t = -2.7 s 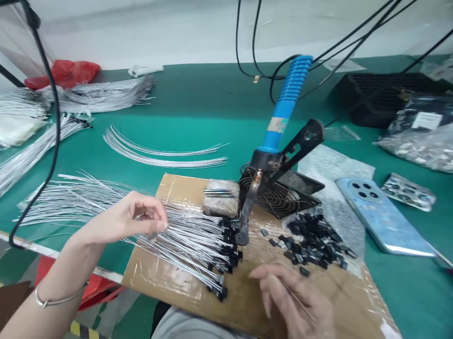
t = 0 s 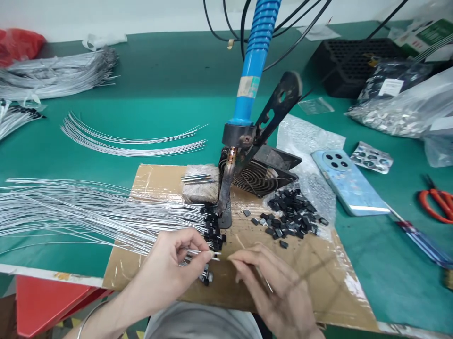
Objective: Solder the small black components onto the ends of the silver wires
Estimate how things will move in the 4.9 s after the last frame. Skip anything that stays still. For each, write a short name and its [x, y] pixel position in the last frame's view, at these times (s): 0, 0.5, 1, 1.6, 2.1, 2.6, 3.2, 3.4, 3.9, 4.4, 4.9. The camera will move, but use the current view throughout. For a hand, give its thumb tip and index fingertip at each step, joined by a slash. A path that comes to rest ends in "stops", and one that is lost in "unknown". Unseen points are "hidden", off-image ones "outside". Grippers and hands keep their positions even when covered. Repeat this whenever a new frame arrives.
thin solder wire: [266, 281] [259, 278] [262, 279] [268, 270] [254, 271] stops
left hand: [208, 250]/[204, 260] [206, 247]/[202, 260] [209, 259]/[205, 272] [207, 249]/[201, 261] [208, 249]/[204, 264] [209, 252]/[206, 270] [208, 250]/[207, 266] [207, 250]/[206, 267] [209, 250]/[209, 267] [212, 246]/[210, 262] [212, 244]/[211, 257]
right hand: [240, 263]/[234, 264] [222, 259]/[213, 260] [219, 268]/[220, 280] [242, 251]/[229, 252] [224, 257]/[216, 255] [227, 257]/[219, 259] [226, 253]/[219, 260] [226, 253]/[219, 260] [227, 251]/[220, 254] [229, 249]/[220, 252] [224, 252]/[219, 247]

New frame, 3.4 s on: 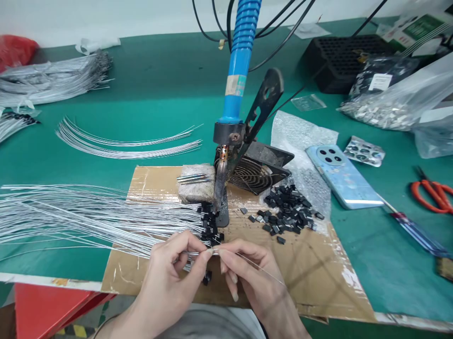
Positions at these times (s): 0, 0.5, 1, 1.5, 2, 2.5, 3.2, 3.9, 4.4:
left hand: [204, 249]/[204, 266] [207, 249]/[207, 266] [209, 245]/[208, 262] [209, 243]/[208, 256] [211, 245]/[209, 259] [207, 242]/[206, 253] [204, 248]/[207, 257] [203, 249]/[206, 257] [206, 249]/[207, 262]
right hand: [222, 251]/[216, 258] [224, 249]/[217, 253] [225, 247]/[217, 251] [220, 250]/[216, 246] [226, 251]/[216, 247] [220, 248]/[217, 248] [225, 247]/[221, 254] stops

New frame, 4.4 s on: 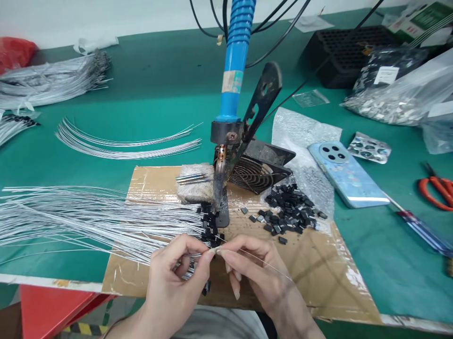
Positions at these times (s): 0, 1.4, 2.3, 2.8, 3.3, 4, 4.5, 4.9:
thin solder wire: [257, 258] [252, 264] [285, 239] [282, 256] [281, 252] [263, 260] stops
small black component: [245, 210] [245, 210] [245, 210] [243, 213] [245, 235] [220, 241] stops
left hand: [206, 250]/[207, 264] [207, 246]/[209, 257] [203, 242]/[205, 246] [203, 244]/[207, 248] [204, 240]/[208, 247] [213, 240]/[216, 251] stops
right hand: [225, 251]/[220, 258] [225, 246]/[219, 250] [291, 221]/[251, 224] [246, 215]/[245, 219] [244, 227]/[241, 231] [223, 237]/[222, 238] [224, 237]/[222, 238] [227, 236]/[221, 237]

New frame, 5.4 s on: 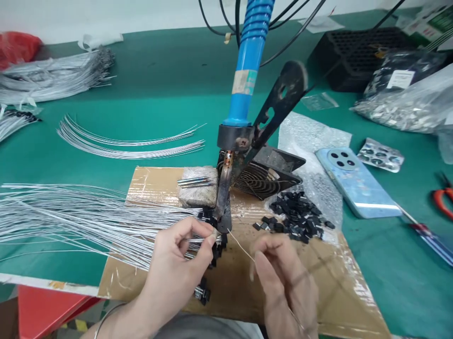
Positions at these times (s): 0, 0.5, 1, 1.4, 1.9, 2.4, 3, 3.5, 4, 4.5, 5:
thin solder wire: [263, 272] [263, 276] [262, 265] [261, 262] [262, 263] [262, 263] [261, 265] [261, 265] [261, 267] [259, 265] [257, 263]
small black component: [219, 236] [221, 229] [220, 222] stops
left hand: [211, 236]/[214, 246] [212, 229]/[214, 238] [211, 222]/[213, 230] [212, 218]/[214, 224] [211, 220]/[213, 225] [210, 219]/[213, 225] [210, 220]/[212, 227] stops
right hand: [255, 248]/[252, 254] [238, 251]/[247, 265] [238, 235]/[246, 257] [236, 234]/[243, 255] [234, 232]/[244, 254] [236, 232]/[244, 253] [235, 234]/[242, 254] [234, 233]/[241, 253] stops

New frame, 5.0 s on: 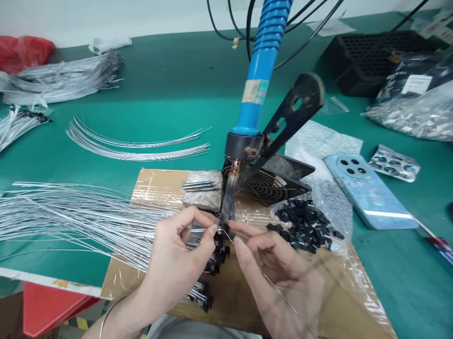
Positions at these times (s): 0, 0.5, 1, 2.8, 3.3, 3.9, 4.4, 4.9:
thin solder wire: [263, 273] [262, 276] [262, 276] [260, 279] [350, 271] [331, 264] [322, 262] hidden
pair of silver wires: hidden hidden hidden hidden hidden [143, 158] [134, 144] [101, 241]
left hand: [213, 226]/[216, 236] [212, 227]/[217, 236] [213, 227]/[217, 237] [211, 228]/[216, 238] [192, 229]/[199, 235] [173, 163]/[172, 156] [145, 139]/[146, 142] [86, 213]/[83, 219]
right hand: [236, 242]/[243, 261] [235, 244]/[242, 262] [235, 246]/[240, 261] [232, 247]/[237, 259] [358, 253]/[311, 247] [349, 248]/[302, 248] [335, 246]/[301, 247] unknown

